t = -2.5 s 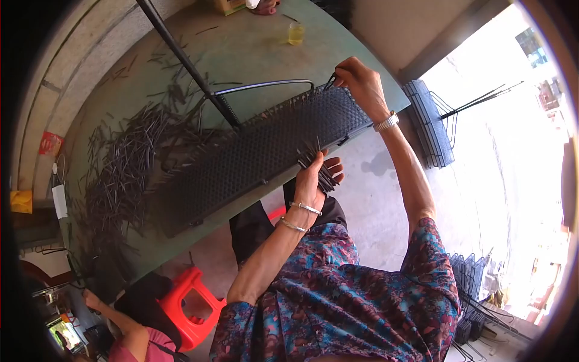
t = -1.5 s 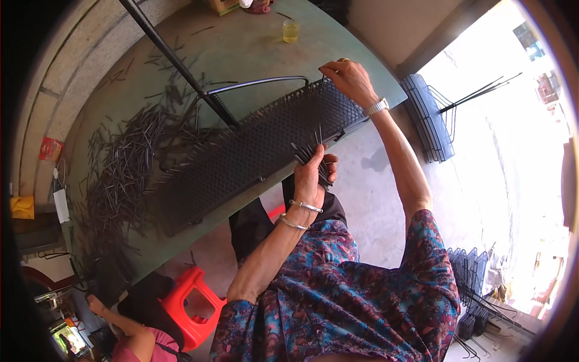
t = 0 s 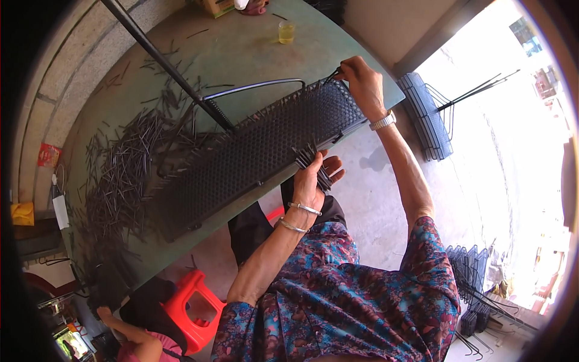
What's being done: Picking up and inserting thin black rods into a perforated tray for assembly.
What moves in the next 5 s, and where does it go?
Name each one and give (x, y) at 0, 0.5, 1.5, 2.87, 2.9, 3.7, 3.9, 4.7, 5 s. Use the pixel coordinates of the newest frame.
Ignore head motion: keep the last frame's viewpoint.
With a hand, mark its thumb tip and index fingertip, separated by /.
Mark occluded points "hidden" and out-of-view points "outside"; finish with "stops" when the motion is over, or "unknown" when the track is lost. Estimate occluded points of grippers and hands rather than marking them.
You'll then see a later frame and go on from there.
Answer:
right hand: (346, 67)/(344, 65) (341, 69)/(339, 67) (327, 73)/(332, 71) (350, 61)/(348, 63) (350, 61)/(347, 62) (342, 73)/(341, 70) (342, 70)/(341, 68) (320, 129)/(318, 129) (323, 128)/(324, 131)

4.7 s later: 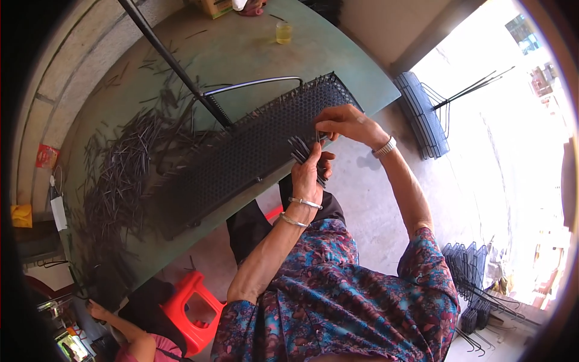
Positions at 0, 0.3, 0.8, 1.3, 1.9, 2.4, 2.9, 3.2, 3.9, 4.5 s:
thin black rod: (318, 137) (322, 138) (340, 73) (339, 72) (336, 73) (330, 75) hidden hidden hidden hidden
thin black rod: hidden hidden hidden hidden hidden hidden (326, 142) (329, 143) (347, 78) (346, 77)
left hand: (318, 142)/(324, 143) (320, 142)/(324, 143) (317, 149)/(325, 148) (319, 149)/(325, 150) (320, 148)/(326, 150) (319, 145)/(325, 145) (328, 146)/(330, 145) (330, 147)/(331, 146) (319, 150)/(326, 149) (317, 149)/(324, 150)
right hand: (318, 125)/(316, 126) (322, 124)/(322, 127) (351, 68)/(351, 68) (350, 67)/(350, 66) (342, 68)/(341, 67) (334, 69)/(332, 67) (322, 129)/(321, 131) (327, 130)/(325, 131) (359, 67)/(359, 69) (356, 65)/(357, 68)

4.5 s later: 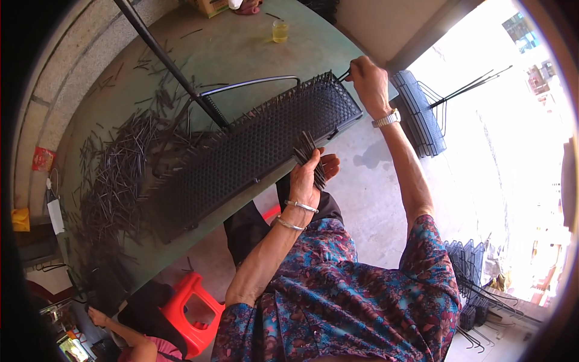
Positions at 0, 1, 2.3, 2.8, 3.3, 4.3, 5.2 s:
bundle of thin black rods: (310, 158) (271, 147) (278, 148) (273, 148) (274, 153) (281, 157) (284, 158)
left hand: (315, 149)/(322, 150) (270, 140)/(284, 144) (275, 140)/(289, 144) (272, 143)/(286, 147) (272, 150)/(285, 155) (287, 149)/(301, 159) (288, 150)/(305, 159)
right hand: (354, 65)/(355, 68) (344, 61)/(346, 62) (336, 72)/(335, 70) (322, 133)/(320, 138) (304, 163)/(310, 161) (319, 177)/(316, 173) (324, 177)/(320, 183)

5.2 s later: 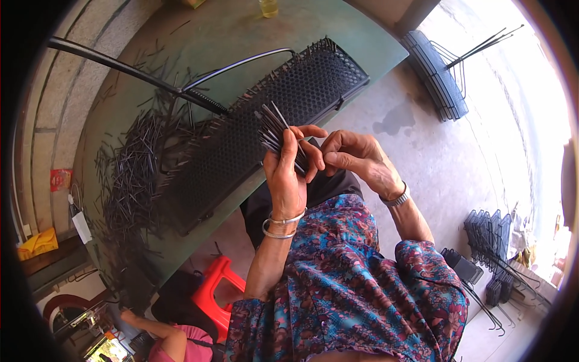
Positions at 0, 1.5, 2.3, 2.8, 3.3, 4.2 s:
bundle of thin black rods: (281, 138) (315, 140) (315, 139) (314, 137) (315, 137) (317, 133)
thin black rod: hidden (330, 124) (335, 127) (342, 40) (336, 40) (333, 41)
left hand: (284, 128)/(305, 136) (334, 137)/(340, 134) (330, 135)/(340, 135) (323, 130)/(333, 131) (323, 131)/(332, 130) (324, 127)/(331, 125)
right hand: (329, 153)/(327, 160) (335, 115)/(332, 115) (341, 112)/(338, 113) (350, 32)/(353, 30) (343, 32)/(346, 31) (333, 35)/(335, 33)

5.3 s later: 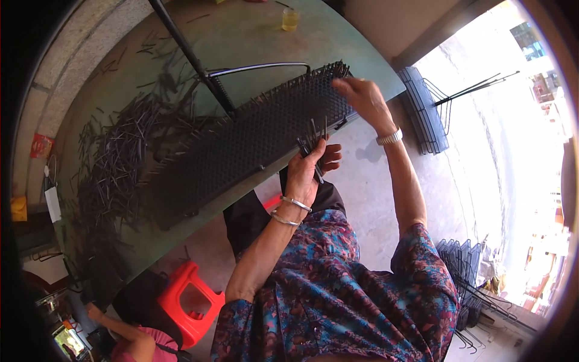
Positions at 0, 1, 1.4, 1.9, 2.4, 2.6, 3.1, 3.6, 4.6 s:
thin black rod: (326, 129) (352, 72) (351, 74) (350, 71) hidden hidden hidden hidden hidden
thin black rod: hidden hidden hidden hidden hidden (326, 133) (346, 70) (343, 71) hidden
right hand: (334, 85)/(336, 85) (364, 63)/(365, 65) (358, 68)/(359, 68) (352, 70)/(352, 67) (334, 100)/(334, 99) (328, 120)/(328, 120) (353, 62)/(354, 63) (347, 59)/(348, 59) (320, 120)/(316, 119)

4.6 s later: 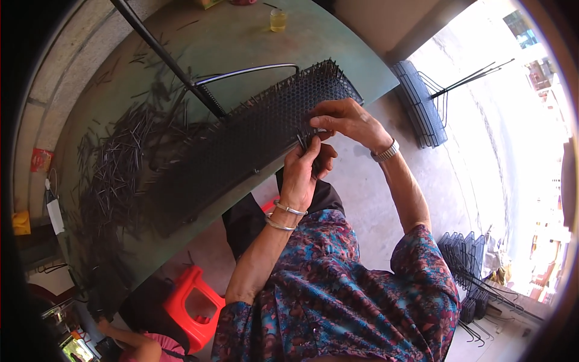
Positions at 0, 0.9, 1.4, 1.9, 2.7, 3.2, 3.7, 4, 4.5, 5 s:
bundle of thin black rods: (308, 149) (308, 150) (311, 153) (310, 152) (310, 146) (309, 144) (313, 144) (314, 143) (315, 140) (307, 145)
thin black rod: (315, 135) (329, 117) (342, 68) (344, 68) (340, 70) (336, 68) (338, 69) (338, 68) (339, 70) hidden
thin black rod: hidden hidden hidden hidden (314, 133) (314, 132) (321, 132) (321, 131) (322, 130) (345, 92)
left hand: (316, 135)/(330, 135) (318, 138)/(327, 137) (315, 143)/(328, 144) (313, 143)/(325, 145) (317, 144)/(327, 148) (313, 141)/(325, 147) (318, 141)/(330, 146) (318, 140)/(331, 145) (319, 137)/(331, 143) (314, 140)/(325, 143)
right hand: (314, 120)/(311, 119) (345, 98)/(342, 99) (354, 62)/(353, 61) (351, 61)/(351, 62) (343, 63)/(343, 62) (339, 67)/(340, 63) (342, 67)/(343, 63) (342, 70)/(342, 66) (338, 84)/(339, 79) (358, 82)/(359, 83)

